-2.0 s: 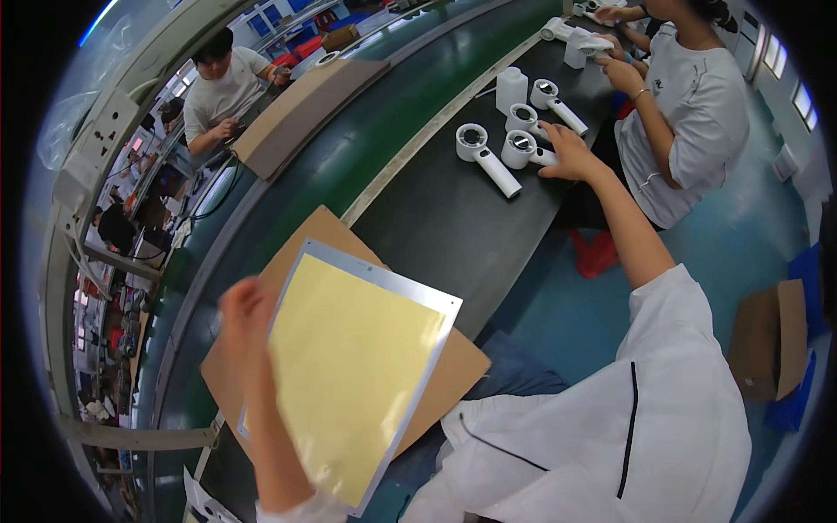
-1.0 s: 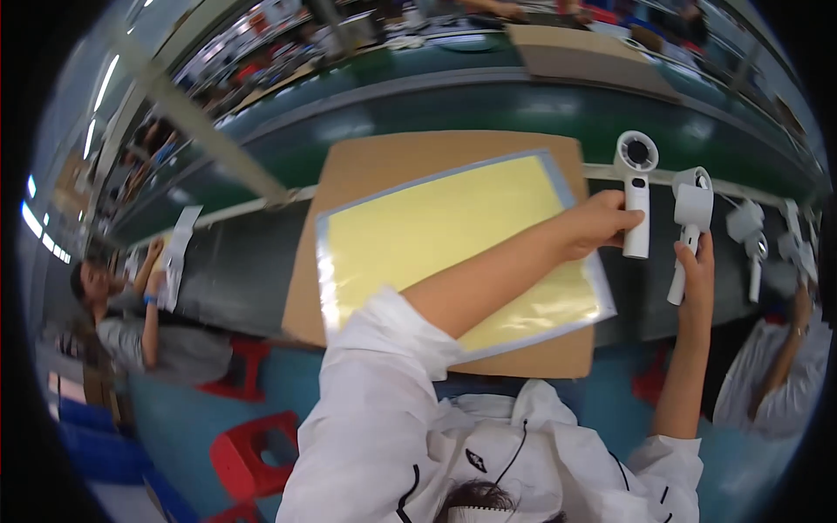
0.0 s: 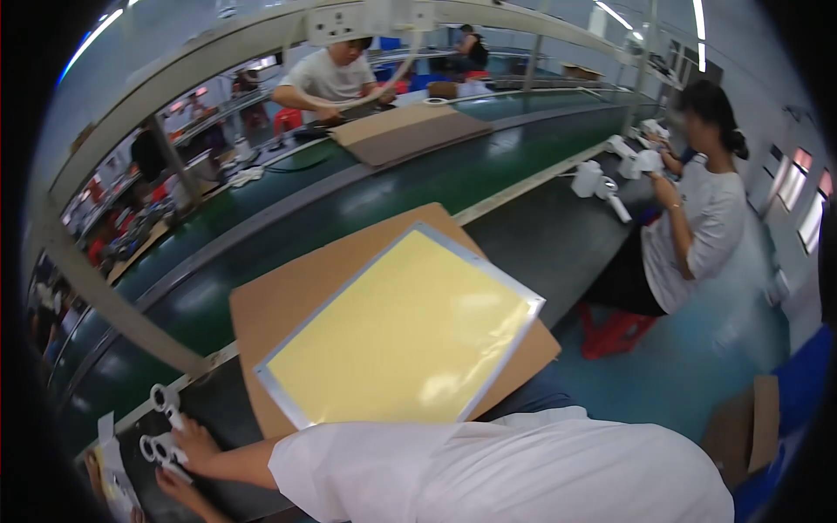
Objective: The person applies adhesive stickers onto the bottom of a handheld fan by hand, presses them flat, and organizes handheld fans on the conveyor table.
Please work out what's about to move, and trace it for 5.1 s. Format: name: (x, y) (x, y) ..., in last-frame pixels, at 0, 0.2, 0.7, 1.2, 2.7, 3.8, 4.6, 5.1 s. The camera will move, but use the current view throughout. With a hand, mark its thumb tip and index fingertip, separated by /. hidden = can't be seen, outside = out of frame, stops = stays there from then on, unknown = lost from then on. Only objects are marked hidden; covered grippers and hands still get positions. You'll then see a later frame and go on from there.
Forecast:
white handheld fan: (160, 459) (158, 458) (158, 467) (159, 481) stops
pair of white handheld fans: (170, 429) (173, 431) (170, 443) (167, 454) stops
white handheld fan: (612, 199) (612, 199) (612, 199) (612, 199) (612, 199) hidden hidden (595, 190)
left hand: (162, 470)/(156, 467) (157, 470)/(152, 466) (170, 492)/(168, 494) (497, 293)/(507, 271) unknown
right hand: (185, 459)/(174, 428) (209, 464)/(180, 429) (526, 220)/(535, 232) (515, 232)/(524, 248) unknown

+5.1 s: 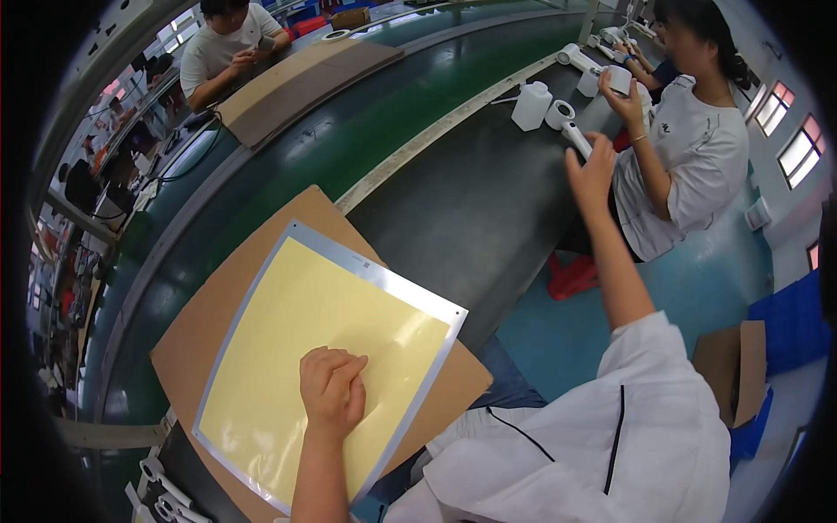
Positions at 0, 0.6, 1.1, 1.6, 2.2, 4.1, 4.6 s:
white handheld fan: (570, 129) (563, 161) (220, 403) (194, 494) (181, 491) hidden hidden
left hand: (350, 376)/(359, 363) (365, 363)/(366, 354) (246, 393)/(240, 374) (197, 490)/(197, 495) (192, 493)/(172, 495) unknown
right hand: (565, 153)/(581, 136) (570, 188)/(574, 178) (312, 413)/(258, 389) (307, 431)/(275, 423) (310, 428)/(287, 427) (297, 424)/(292, 423) (289, 432)/(288, 432)

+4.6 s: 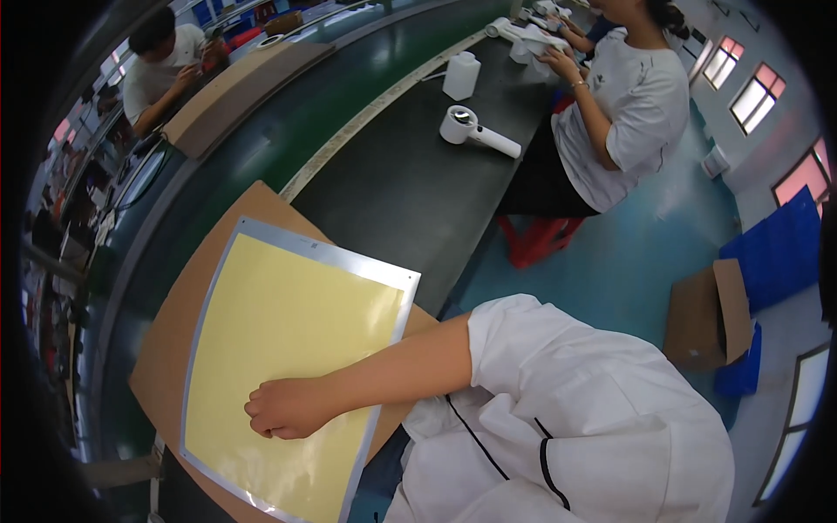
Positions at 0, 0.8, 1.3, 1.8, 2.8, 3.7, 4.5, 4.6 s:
white handheld fan: (477, 133) (477, 131) (495, 131) (486, 125) (446, 125) (446, 135) stops
yellow sticker sheet with silver border: (290, 366) (290, 366) (290, 366) (290, 366) (276, 370) (278, 335) (282, 303) (282, 303)
right hand: (276, 434)/(275, 435) (486, 168)/(501, 144) (490, 153)/(505, 145) (479, 145)/(494, 136) (448, 147)/(467, 136) (446, 168)/(467, 163) (444, 176)/(465, 169) (444, 175)/(465, 169)

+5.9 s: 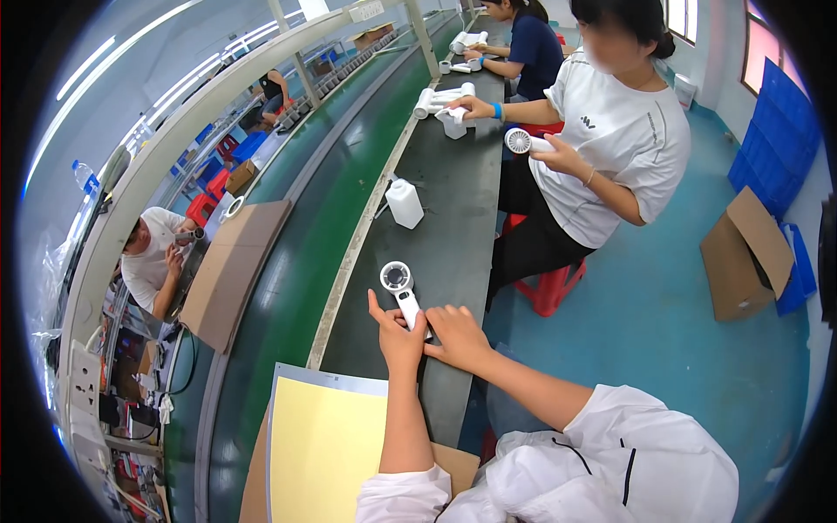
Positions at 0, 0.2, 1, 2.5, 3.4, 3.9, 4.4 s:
white handheld fan: (404, 295) (403, 297) (358, 308) (364, 311) stops
left hand: (420, 314)/(370, 293) (416, 317)/(375, 298) (347, 316)/(369, 305) (380, 336)/(380, 288) (376, 324)/(382, 301) stops
right hand: (424, 343)/(433, 323) (425, 346)/(432, 326) (434, 332)/(432, 325) stops

